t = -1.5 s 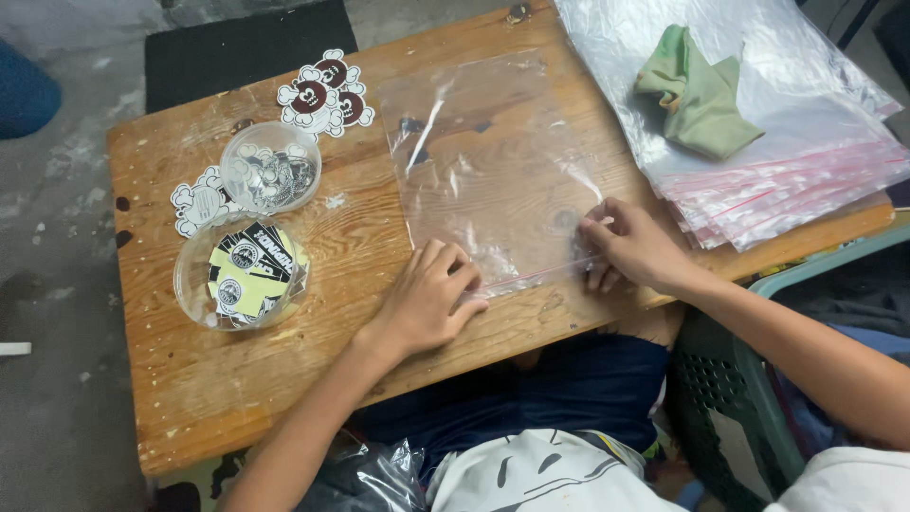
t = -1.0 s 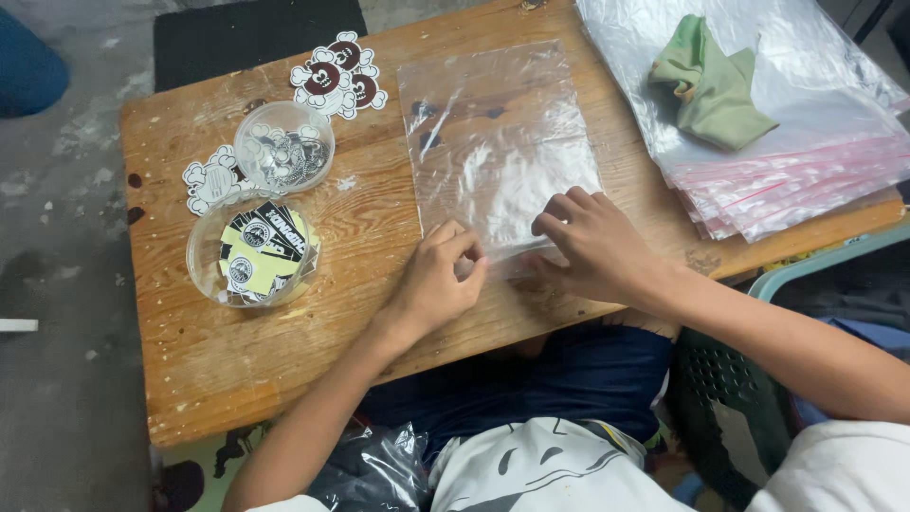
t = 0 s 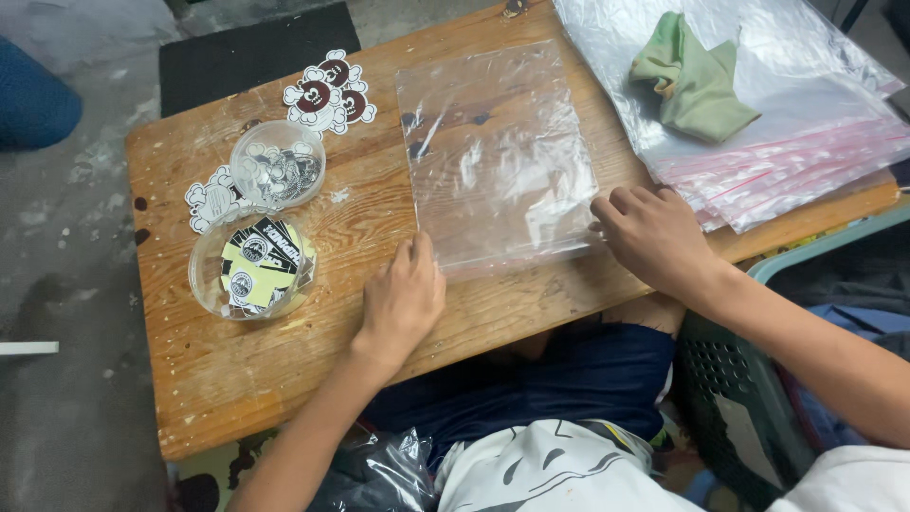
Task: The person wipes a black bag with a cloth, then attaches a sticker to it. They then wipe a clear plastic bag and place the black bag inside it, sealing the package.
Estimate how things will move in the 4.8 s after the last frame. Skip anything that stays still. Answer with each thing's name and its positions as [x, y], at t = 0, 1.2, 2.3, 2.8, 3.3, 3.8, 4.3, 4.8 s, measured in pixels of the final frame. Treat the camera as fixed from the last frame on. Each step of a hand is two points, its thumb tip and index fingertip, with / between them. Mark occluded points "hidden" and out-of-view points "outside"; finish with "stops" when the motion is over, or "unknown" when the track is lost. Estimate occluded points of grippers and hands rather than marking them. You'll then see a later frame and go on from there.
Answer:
clear plastic zip bag: [498, 156] [469, 119] [469, 119] [469, 119] [470, 140] [480, 146] [489, 152] [479, 146]
black bag with skull tag: hidden outside [509, 221] [495, 205] [565, 219] [576, 286] [580, 273] [583, 244]
left hand: [431, 277]/[424, 245] [897, 379]/[875, 347] [459, 204]/[433, 194] [498, 205]/[475, 200] [488, 255]/[487, 247] [494, 255]/[486, 258] [511, 239]/[499, 249] [541, 228]/[530, 229]
right hand: [607, 231]/[608, 219] outside [580, 252]/[570, 164] [496, 273]/[541, 225] [586, 244]/[606, 207] [629, 317]/[631, 284] [624, 305]/[623, 268] [585, 257]/[606, 228]

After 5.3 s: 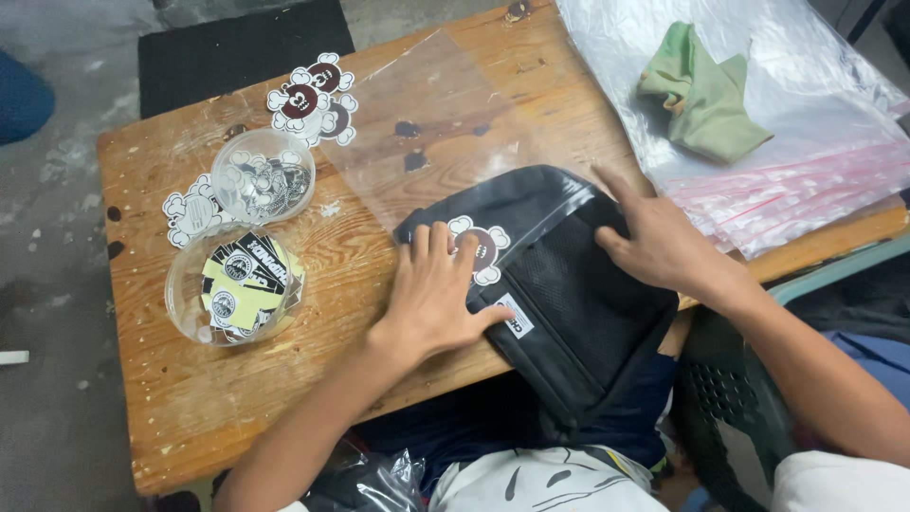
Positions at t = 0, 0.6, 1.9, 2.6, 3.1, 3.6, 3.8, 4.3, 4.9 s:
clear plastic zip bag: [455, 149] [474, 135] [484, 146] [493, 154] [499, 152] [495, 153] [493, 153] [492, 158] [489, 159]
black bag with skull tag: [547, 284] [527, 265] [497, 183] [494, 158] [499, 152] [496, 155] [495, 154] [493, 160] [488, 160]
left hand: [510, 310]/[470, 246] [494, 305]/[465, 241] [472, 305]/[451, 250] [457, 258]/[422, 247] [459, 248]/[434, 245] [448, 263]/[437, 244] [427, 278]/[436, 248] [438, 290]/[436, 251] [448, 279]/[437, 247]
right hand: [601, 229]/[607, 165] [597, 290]/[601, 184] [593, 249]/[601, 228] [609, 252]/[602, 231] [611, 269]/[593, 225] [600, 259]/[593, 229] [589, 251]/[591, 225] [488, 265]/[519, 241] [510, 263]/[515, 254]

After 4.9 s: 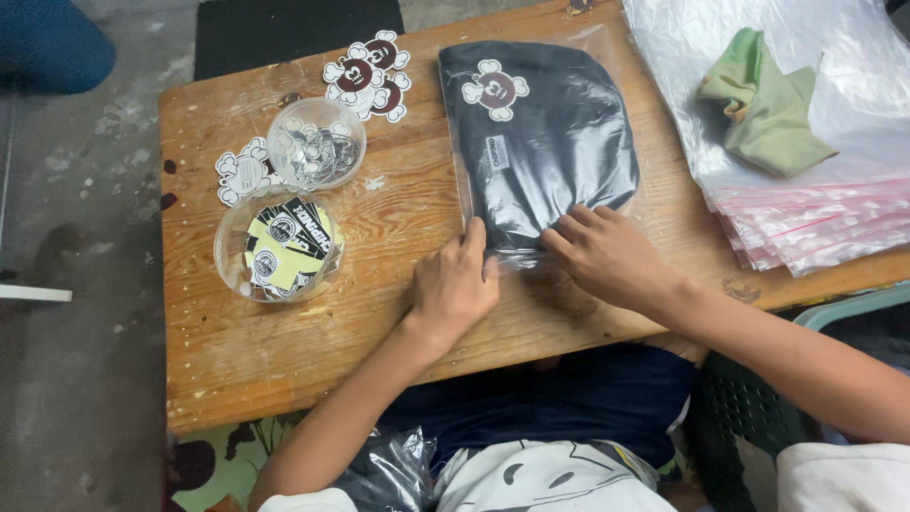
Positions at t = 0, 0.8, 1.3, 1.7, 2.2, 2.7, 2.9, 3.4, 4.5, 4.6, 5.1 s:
small round-logo sticker: [282, 228] [268, 237] [243, 227] [395, 245] [644, 266] [538, 163] [538, 150] [553, 158] stops
left hand: [488, 262]/[480, 230] [215, 325]/[216, 319] [193, 298]/[191, 285] [381, 247]/[387, 251] [549, 288]/[557, 230] [548, 244]/[549, 243] [534, 276]/[537, 229] [513, 267]/[470, 217] [512, 265]/[473, 259] stops
right hand: [551, 253]/[557, 245] [301, 251]/[299, 240] [255, 219]/[255, 222] [413, 243]/[407, 246] [666, 281]/[653, 263] [526, 244]/[537, 172] [518, 220]/[537, 151] [653, 275]/[672, 256] [667, 255]/[677, 253] [664, 256]/[676, 253] [657, 255]/[672, 255]

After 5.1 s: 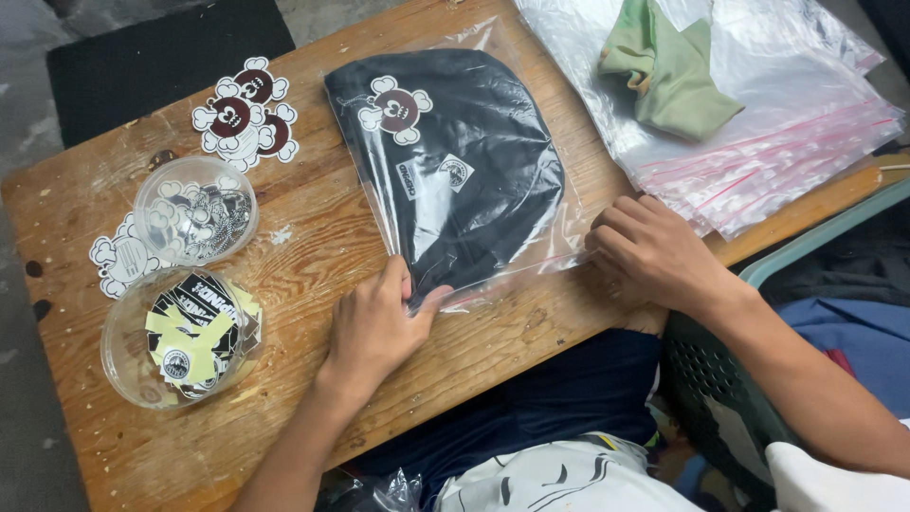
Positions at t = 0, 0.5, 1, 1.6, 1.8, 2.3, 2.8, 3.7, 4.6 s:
right hand: [589, 249]/[603, 247] [588, 250]/[603, 249] [584, 254]/[597, 258] [572, 259]/[591, 261] [579, 260]/[597, 269] [569, 265]/[586, 271] [560, 264]/[570, 266] [545, 268]/[560, 272] [527, 281]/[543, 288]

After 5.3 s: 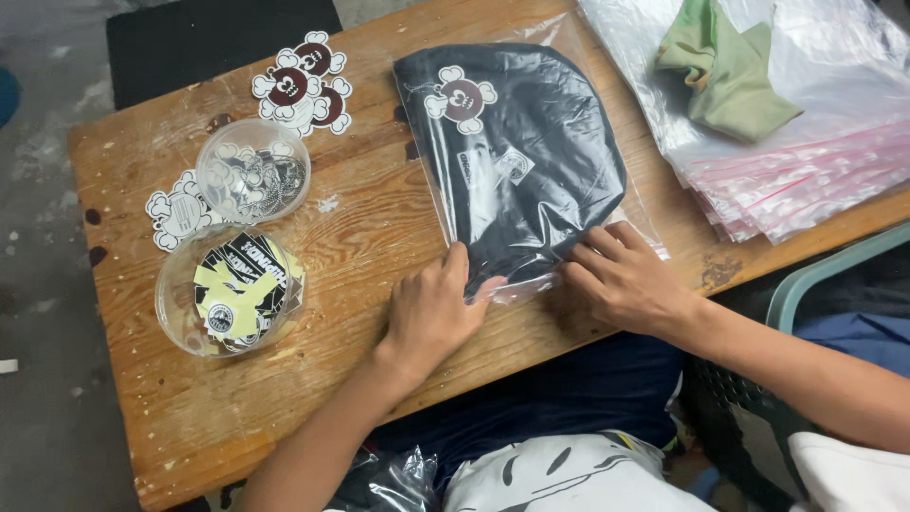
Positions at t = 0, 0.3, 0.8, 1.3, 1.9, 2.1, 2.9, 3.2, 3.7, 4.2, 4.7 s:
clear plastic zip bag: [518, 159] [519, 159] [519, 159] [519, 159] [519, 159] [518, 158] [518, 162] [518, 165] [521, 168] [497, 192] [505, 206]
black bag with skull tag: [513, 156] [514, 156] [515, 156] [514, 155] [513, 155] [513, 155] [512, 159] [512, 163] [513, 166] [497, 186] [506, 191]
small round-logo sticker: [515, 165] [515, 165] [515, 165] [515, 165] [515, 165] [515, 165] [515, 165] [515, 165] [515, 165] [499, 191] [498, 206]
left hand: [500, 283]/[464, 278] [498, 290]/[463, 280] [489, 287]/[463, 282] [489, 288]/[462, 282] [491, 291]/[466, 282] [492, 294]/[467, 282] [486, 295]/[469, 282] [486, 305]/[472, 283] [480, 312]/[469, 289] [431, 339]/[427, 308] [496, 295]/[495, 252]
right hand: [573, 273]/[576, 276] [555, 270]/[570, 272] [553, 268]/[570, 272] [544, 274]/[561, 280] [528, 280]/[546, 283] [524, 282]/[539, 285] [507, 291]/[528, 291] [505, 293]/[521, 289] [498, 298]/[511, 294] [474, 295]/[491, 284] [518, 78]/[527, 70]

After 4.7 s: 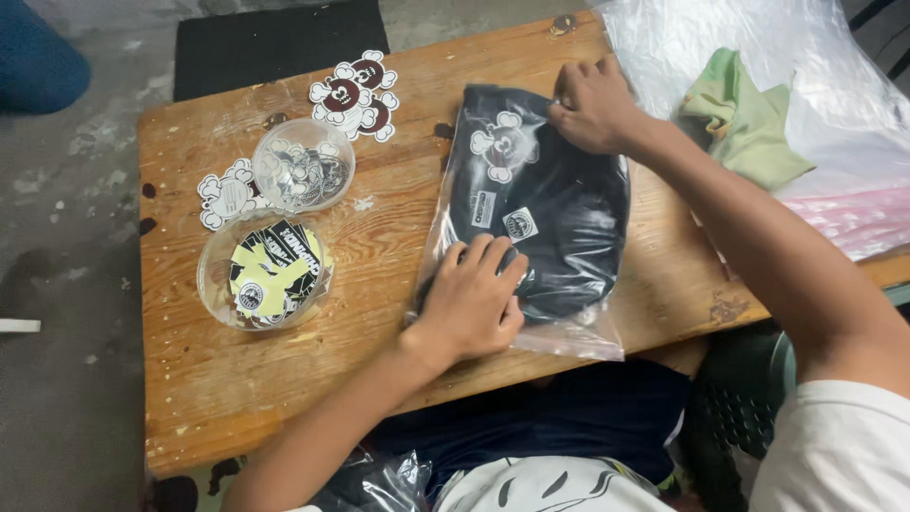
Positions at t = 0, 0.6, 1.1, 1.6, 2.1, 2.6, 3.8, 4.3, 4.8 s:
clear plastic zip bag: [529, 220] [580, 254] [540, 262] [539, 252] [541, 250] [536, 251] [554, 263] stops
black bag with skull tag: [532, 206] [586, 243] [543, 248] [539, 238] [541, 238] [536, 240] [559, 256] stops
left hand: [513, 301]/[517, 261] [578, 284]/[593, 243] [554, 257]/[555, 186] [546, 258]/[552, 182] [543, 257]/[551, 186] [570, 211]/[590, 164] [563, 240]/[569, 217] [558, 307]/[565, 282] [556, 304]/[565, 282]
right hand: [553, 106]/[561, 100] [690, 179]/[631, 178] [531, 293]/[553, 191] [514, 308]/[558, 194] [513, 302]/[555, 200] [514, 300]/[552, 204] [596, 283]/[579, 275] [451, 184]/[467, 185] [454, 193]/[475, 192]

